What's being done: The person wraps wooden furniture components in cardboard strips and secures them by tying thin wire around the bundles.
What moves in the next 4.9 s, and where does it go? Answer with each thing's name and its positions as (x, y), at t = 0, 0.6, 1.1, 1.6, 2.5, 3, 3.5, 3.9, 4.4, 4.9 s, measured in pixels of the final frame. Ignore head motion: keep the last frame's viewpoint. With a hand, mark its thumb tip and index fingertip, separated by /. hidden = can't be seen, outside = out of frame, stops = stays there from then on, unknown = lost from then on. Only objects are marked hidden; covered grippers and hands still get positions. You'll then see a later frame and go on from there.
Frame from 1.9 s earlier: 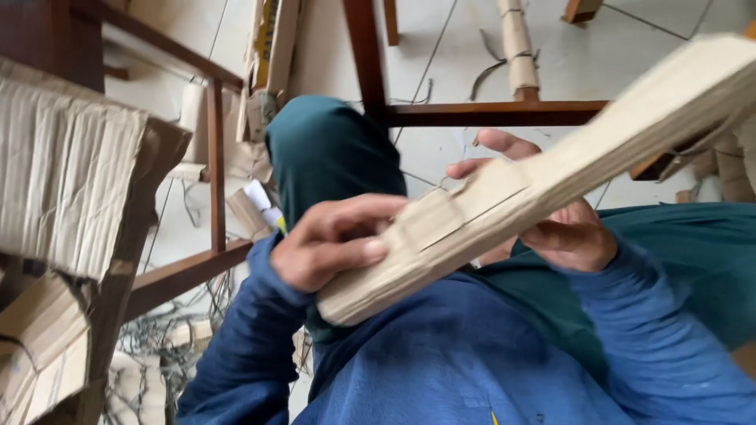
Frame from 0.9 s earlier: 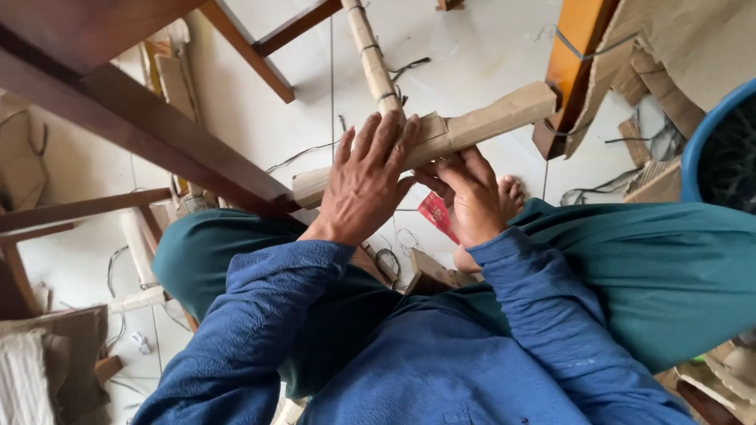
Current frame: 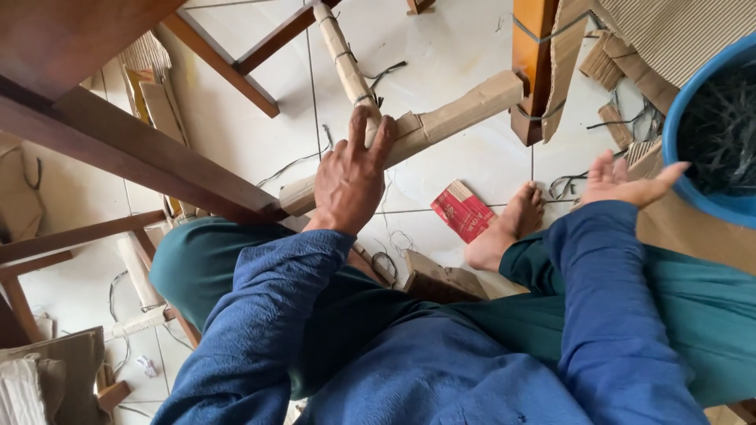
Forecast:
folded cardboard strip: (404, 138) (405, 137) (406, 137) (390, 135) (398, 129) (407, 116) stops
blue basin of ties: (721, 130) (650, 80) (450, 143) (451, 133) stops
short dark tie strip: hidden hidden hidden hidden hidden (490, 182) (469, 147) (480, 146) hidden hidden
left hand: (359, 159)/(386, 119) (383, 139)/(398, 101) (428, 152)/(419, 99) (426, 148)/(404, 93) (416, 134)/(409, 112) (463, 175)/(459, 111) (425, 141)/(425, 167) (405, 113)/(415, 132) (404, 120)/(419, 109) (409, 125)/(423, 114)
right hand: (683, 170)/(654, 169) (609, 162)/(640, 163) (508, 157)/(536, 151) (472, 142)/(474, 145) (477, 121)/(497, 136) (495, 155)/(496, 174) (514, 133)/(513, 152) (504, 149)/(506, 168) (439, 167)/(431, 165) (440, 165)/(440, 165)

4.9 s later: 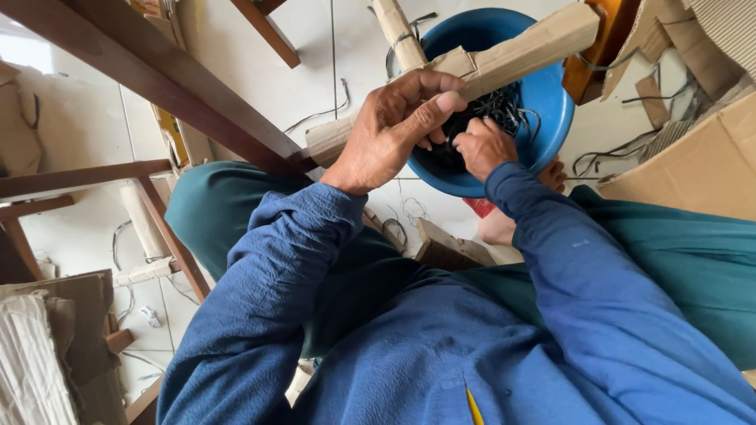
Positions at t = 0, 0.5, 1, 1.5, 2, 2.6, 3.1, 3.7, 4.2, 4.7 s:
long grey tie strip: hidden (501, 133) (513, 133) (572, 113) (635, 63) (594, 101) (568, 163) (543, 147) (567, 139) (541, 109)
left hand: (449, 101)/(463, 89) (488, 121)/(494, 91) (479, 116)/(469, 129) (477, 120)/(457, 136) (478, 127)/(445, 155) (551, 124)/(577, 146) (524, 129)/(536, 134) (533, 152)/(536, 155) (557, 156)/(565, 141) (542, 116)/(558, 121)
right hand: (458, 145)/(457, 145) (500, 131)/(499, 141) (549, 145)/(542, 147) (638, 101)/(620, 119) (719, 68)/(698, 90) (648, 107)/(626, 121) (611, 151)/(599, 171) (581, 147)/(578, 124) (564, 131)/(554, 134) (533, 144)/(516, 174)

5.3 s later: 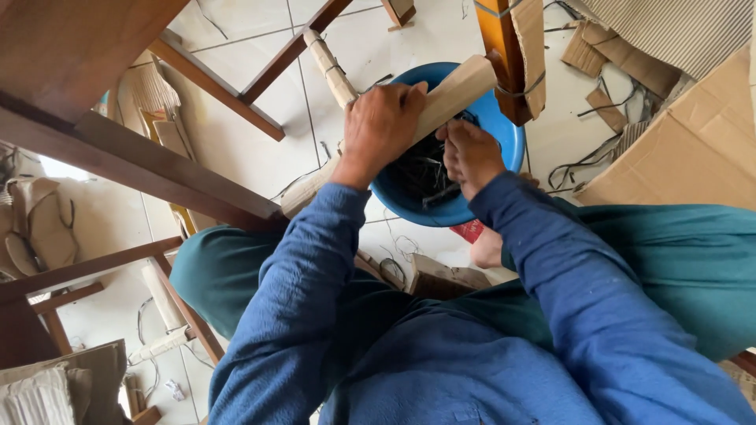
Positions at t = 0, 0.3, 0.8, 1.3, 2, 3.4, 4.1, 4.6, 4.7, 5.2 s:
long grey tie strip: (435, 118) (439, 117) (448, 114) (478, 138) (459, 87) (469, 113) (474, 117) (454, 121) (453, 119) (448, 108)
left hand: (423, 91)/(413, 117) (443, 76)/(416, 104) (417, 57)/(425, 71) (473, 122)/(480, 119) (452, 111)/(450, 138) (439, 117)/(457, 98) (439, 110)/(448, 102) (449, 117)/(454, 111) (448, 115)/(449, 112) (439, 104)/(437, 105)
right hand: (450, 128)/(434, 133) (434, 111)/(451, 129) (467, 134)/(462, 157) (488, 170)/(491, 181) (498, 84)/(492, 83) (476, 114)/(462, 109) (463, 117)/(450, 117) (463, 108)/(450, 113) (462, 109)/(451, 115) (473, 122)/(473, 123)

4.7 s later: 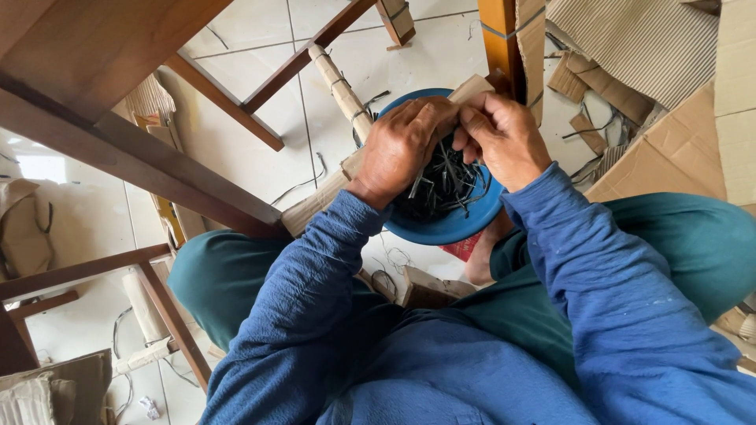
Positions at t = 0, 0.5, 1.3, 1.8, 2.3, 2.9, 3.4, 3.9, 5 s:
long grey tie strip: (454, 122) (449, 111) (421, 97) (436, 107) (437, 107) (469, 115) (462, 121) (477, 97) (477, 105)
left hand: (451, 115)/(451, 114) (443, 105)/(441, 106) (459, 103)/(454, 113) (441, 72)/(435, 90) (413, 56)/(430, 64) (467, 132)/(462, 146) (471, 134)/(474, 147) (465, 115)/(461, 116) (462, 98)/(450, 107)
right hand: (461, 113)/(451, 118) (472, 125)/(471, 127) (478, 125)/(470, 133) (469, 147)/(461, 153) (473, 141)/(466, 156) (464, 132)/(453, 96) (463, 111)/(462, 104) (497, 81)/(507, 109) (515, 84)/(498, 113)

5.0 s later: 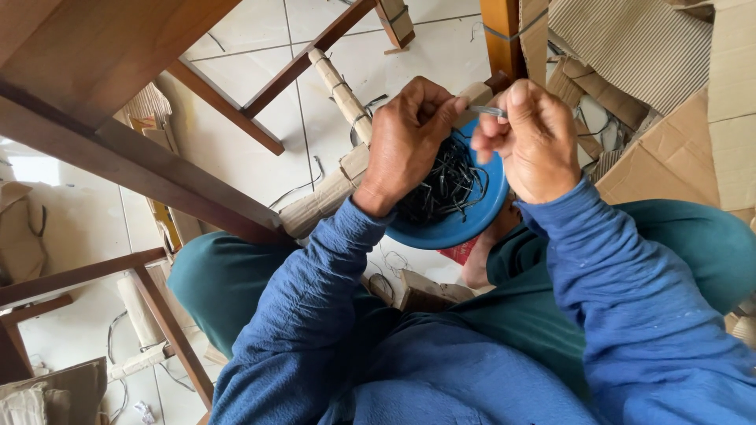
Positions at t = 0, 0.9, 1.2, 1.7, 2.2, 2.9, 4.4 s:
long grey tie strip: (478, 110) (456, 109) (458, 100) (465, 118) (460, 107) (458, 109) (467, 104)
left hand: (464, 102)/(451, 111) (452, 110)/(457, 118) (446, 105)/(456, 110) (457, 121)/(460, 125) (459, 115)/(441, 113) (459, 114)/(435, 112) (461, 116)/(457, 102)
right hand: (516, 89)/(499, 118) (463, 119)/(462, 132) (472, 106)/(474, 117) (469, 109)/(469, 111) (469, 110)/(481, 87) (474, 108)/(467, 101) (476, 104)/(475, 97)

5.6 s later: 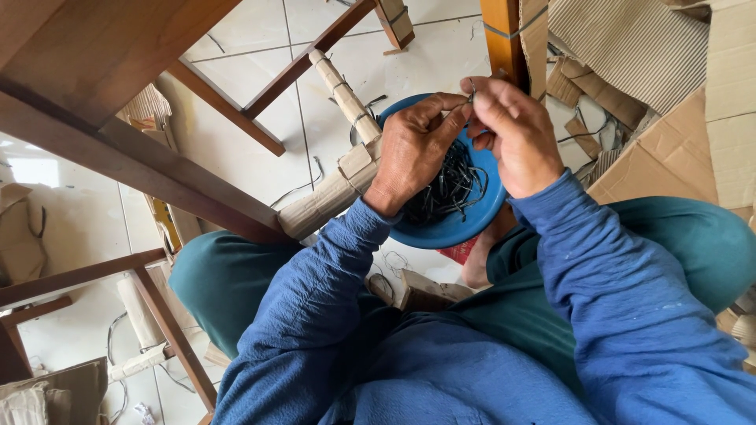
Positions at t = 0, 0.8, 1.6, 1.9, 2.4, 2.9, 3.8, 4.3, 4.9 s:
long grey tie strip: (468, 102) (486, 104) (442, 124) (444, 117) (443, 112) (447, 125) (479, 110) (457, 109) (453, 122)
left hand: (466, 110)/(474, 106) (469, 121)/(475, 124) (422, 81)/(434, 89) (424, 85)/(435, 87) (430, 89)/(441, 95) (422, 87)/(435, 92) (460, 121)/(465, 128) (458, 108)/(455, 117) (440, 113)/(452, 87)
right hand: (479, 100)/(463, 87) (503, 72)/(503, 88) (461, 138)/(472, 118) (463, 130)/(472, 141) (461, 95)/(462, 119) (475, 140)/(471, 155) (478, 106)/(480, 110) (500, 118)/(497, 122) (463, 147)/(463, 152)

